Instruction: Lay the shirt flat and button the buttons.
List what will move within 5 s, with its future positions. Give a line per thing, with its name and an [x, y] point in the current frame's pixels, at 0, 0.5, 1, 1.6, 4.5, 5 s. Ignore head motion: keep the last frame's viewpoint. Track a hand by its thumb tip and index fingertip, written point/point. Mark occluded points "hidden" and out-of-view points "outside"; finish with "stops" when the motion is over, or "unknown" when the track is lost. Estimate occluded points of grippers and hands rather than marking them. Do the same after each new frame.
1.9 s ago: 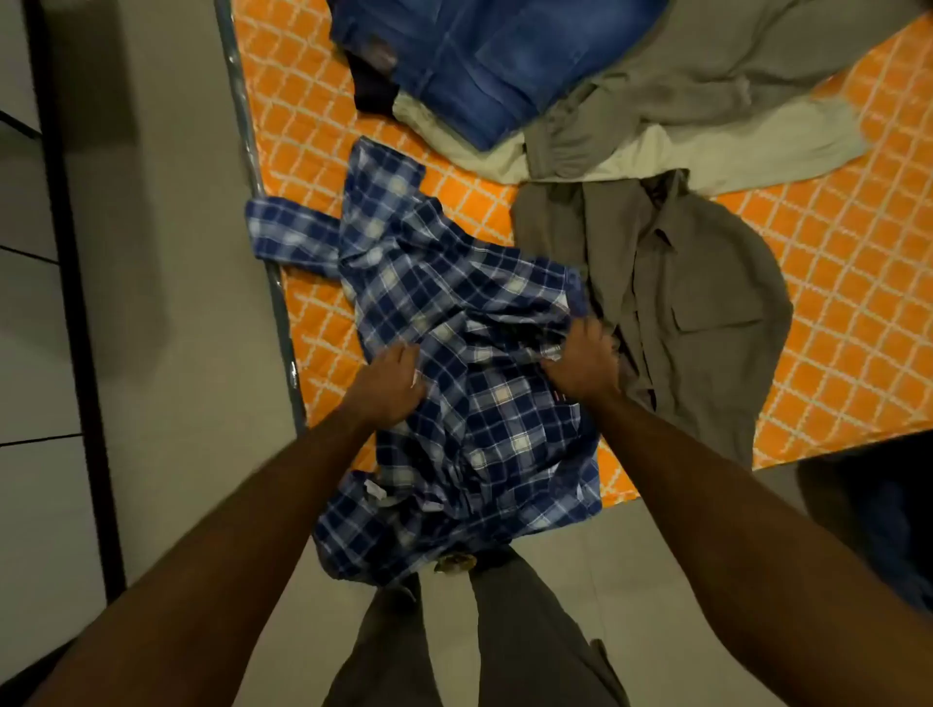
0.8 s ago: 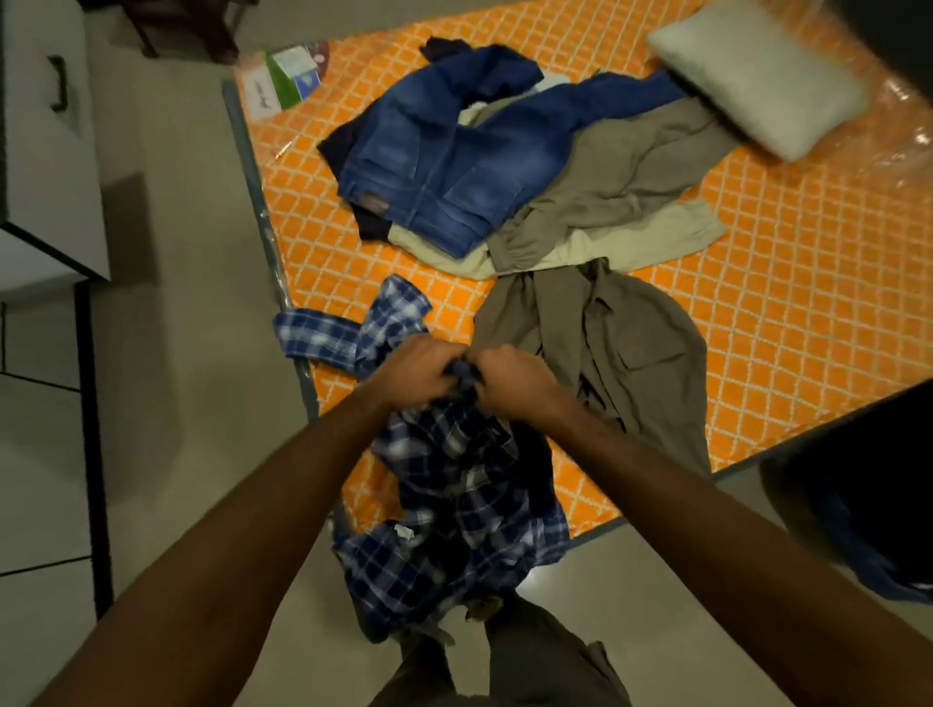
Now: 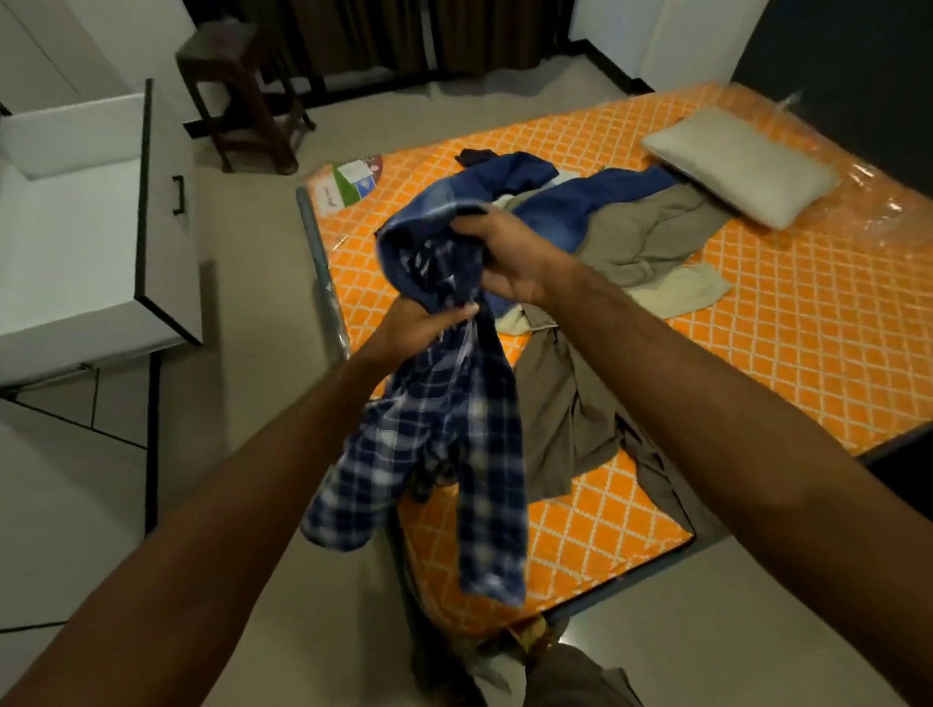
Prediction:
blue plaid shirt: [437, 386] [459, 410] [486, 441] [428, 459] hidden [459, 309]
olive brown button shirt: [583, 415] [630, 381] [635, 380] [523, 407] hidden [508, 242]
left hand: [467, 306]/[467, 277] [486, 343]/[474, 338] [525, 371]/[522, 382] [473, 363]/[477, 361] unknown
right hand: [449, 224]/[431, 224] [596, 397]/[614, 378] [583, 396]/[584, 391] [486, 402]/[469, 401] unknown

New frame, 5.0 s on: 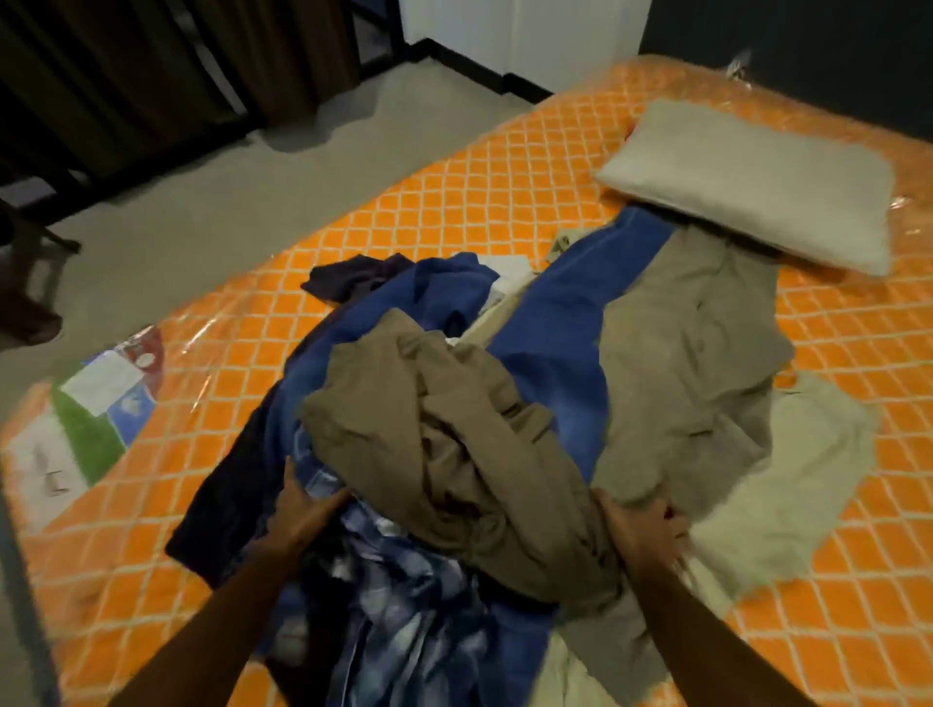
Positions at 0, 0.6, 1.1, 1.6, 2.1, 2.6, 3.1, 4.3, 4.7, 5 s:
blue plaid shirt: [408, 605] [453, 466] [473, 478] [465, 454] [454, 502] stops
olive brown button shirt: [459, 452] [495, 287] [504, 307] [505, 297] [501, 333] [420, 670] outside outside outside outside
blue jeans: [547, 350] [379, 243] [396, 245] [383, 276] hidden hidden hidden hidden hidden hidden
khaki grey trousers: [692, 372] [655, 285] [647, 294] [646, 295] [703, 334] stops
cream trousers: [787, 488] [680, 427] [599, 381] [593, 386] outside stops
dark navy garment: [233, 503] [354, 303] [362, 298] [354, 303] [369, 364] hidden hidden hidden hidden hidden
left hand: [364, 479]/[305, 462] [447, 329]/[445, 302] [437, 341]/[429, 333] [442, 338]/[426, 329] [474, 388]/[479, 350] [86, 588]/[175, 531] unknown
right hand: [593, 480]/[657, 486] [565, 270]/[543, 271] [539, 353]/[578, 347] [553, 351]/[578, 348] [496, 379]/[496, 352] outside outside/[212, 554] outside outside outside

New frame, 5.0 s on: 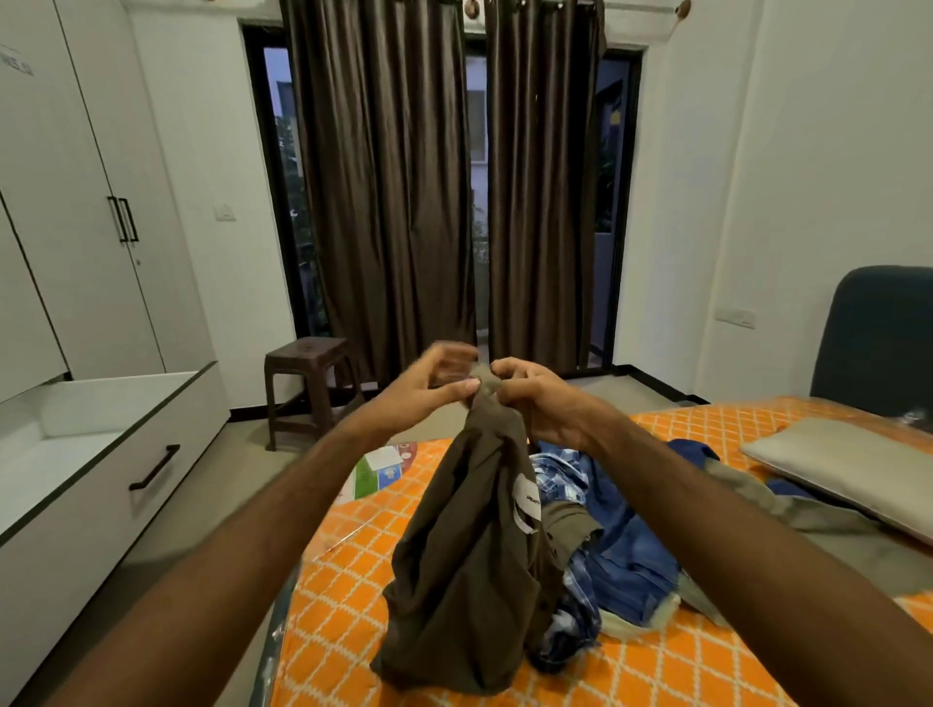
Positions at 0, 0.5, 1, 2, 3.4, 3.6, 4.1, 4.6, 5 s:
olive brown button shirt: [469, 547] [450, 562] [436, 607] [491, 559] [502, 479] [506, 502] [488, 460] [488, 413] [450, 458]
left hand: [475, 384]/[475, 359] [466, 373]/[454, 365] [427, 445]/[438, 437] [501, 487]/[500, 468] [409, 298]/[443, 314] [388, 351]/[433, 350] [430, 229]/[413, 241] [435, 194]/[421, 180] [454, 232]/[463, 213]
right hand: [489, 401]/[482, 371] [491, 537]/[491, 535] [536, 555]/[541, 539] [514, 420]/[524, 431] [597, 285]/[578, 295] [629, 339]/[574, 331] [563, 257]/[554, 267] [559, 198]/[542, 217] [550, 266]/[544, 276]

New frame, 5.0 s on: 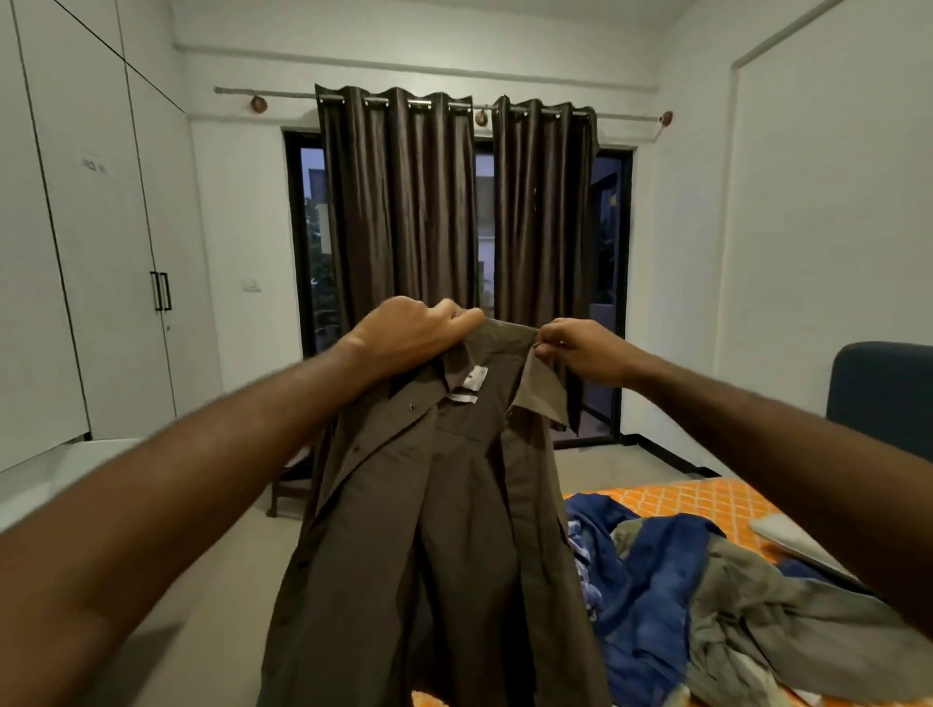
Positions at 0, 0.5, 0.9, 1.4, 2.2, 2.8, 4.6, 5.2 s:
blue plaid shirt: [580, 561] [580, 561] [580, 561] [580, 561] [580, 561] [577, 545] outside outside
olive brown button shirt: [445, 525] [469, 531] [502, 546] [491, 550] outside outside [513, 667] outside
blue jeans: [649, 590] [649, 590] [649, 590] [649, 590] [649, 590] [649, 590] [743, 597] [800, 596]
khaki grey trousers: [795, 620] [795, 620] [795, 620] [795, 620] [795, 620] [795, 620] outside [717, 562]
left hand: [453, 322]/[462, 306] [473, 329]/[445, 310] [494, 397]/[478, 343] [479, 379]/[482, 396] [454, 668]/[440, 636] [520, 641]/[507, 624] [703, 663]/[701, 648] [474, 705]/[458, 671]
right hand: [537, 350]/[532, 358] [532, 335]/[526, 351] [544, 323]/[542, 314] [562, 334]/[542, 331] [515, 675]/[501, 645] [541, 618]/[540, 612] [863, 628]/[882, 633] [533, 696]/[538, 659]

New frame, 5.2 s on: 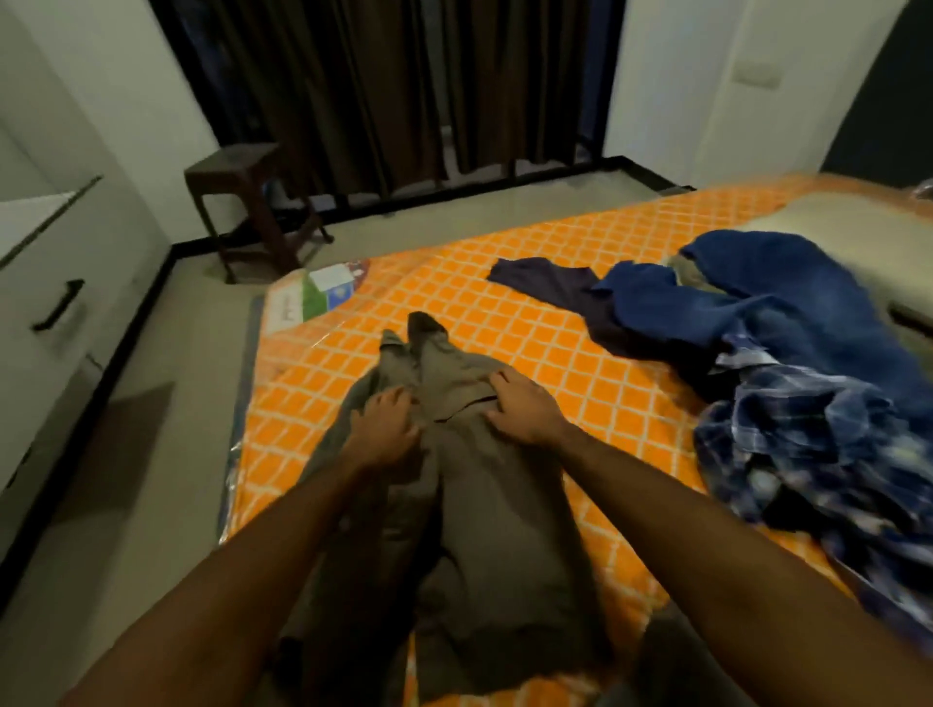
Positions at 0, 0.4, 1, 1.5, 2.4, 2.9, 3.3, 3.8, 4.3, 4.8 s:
olive brown button shirt: [445, 510] [438, 511] [449, 438] [446, 422] [437, 420] [432, 458] [427, 466] [443, 465] [453, 463] [455, 462]
left hand: [423, 423]/[407, 399] [381, 409]/[343, 405] [343, 334]/[333, 317] [411, 483]/[419, 448] [400, 506]/[406, 495] [409, 609]/[408, 567] [461, 603]/[466, 559] [498, 585]/[502, 571] [509, 559]/[494, 566] [534, 525]/[544, 475]
right hand: [480, 411]/[487, 381] [479, 397]/[521, 385] [531, 310]/[548, 288] [456, 515]/[449, 466] [473, 498]/[468, 481] [490, 608]/[469, 545] [545, 530]/[520, 503] [621, 518]/[627, 484] [600, 568]/[574, 561] [646, 495]/[680, 461]

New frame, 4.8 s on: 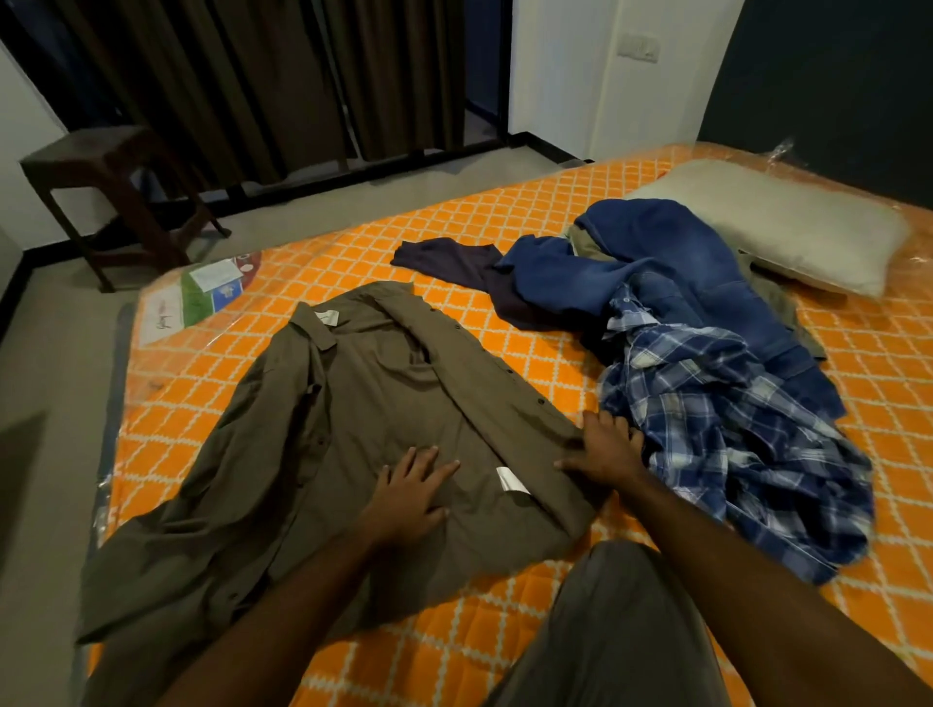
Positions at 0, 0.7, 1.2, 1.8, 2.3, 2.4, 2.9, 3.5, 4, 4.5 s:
olive brown button shirt: [364, 459] [342, 470] [365, 469] [373, 457] [370, 460] [370, 453] [367, 461] [382, 470] [373, 427] [345, 406]
left hand: [447, 511]/[454, 459] [364, 428]/[345, 410] [430, 391]/[415, 372] [438, 411]/[415, 376] [459, 448]/[479, 413] [459, 450]/[478, 412] [472, 451]/[468, 430] [333, 388]/[324, 377] [312, 344]/[305, 338] [267, 304]/[275, 285]
right hand: [553, 463]/[583, 425] [418, 521]/[414, 512] [487, 411]/[502, 397] [564, 347]/[551, 319] [572, 378]/[580, 381] [573, 346]/[587, 355] [565, 401]/[559, 368] [455, 376]/[452, 363] [415, 322]/[422, 326] [370, 322]/[383, 294]

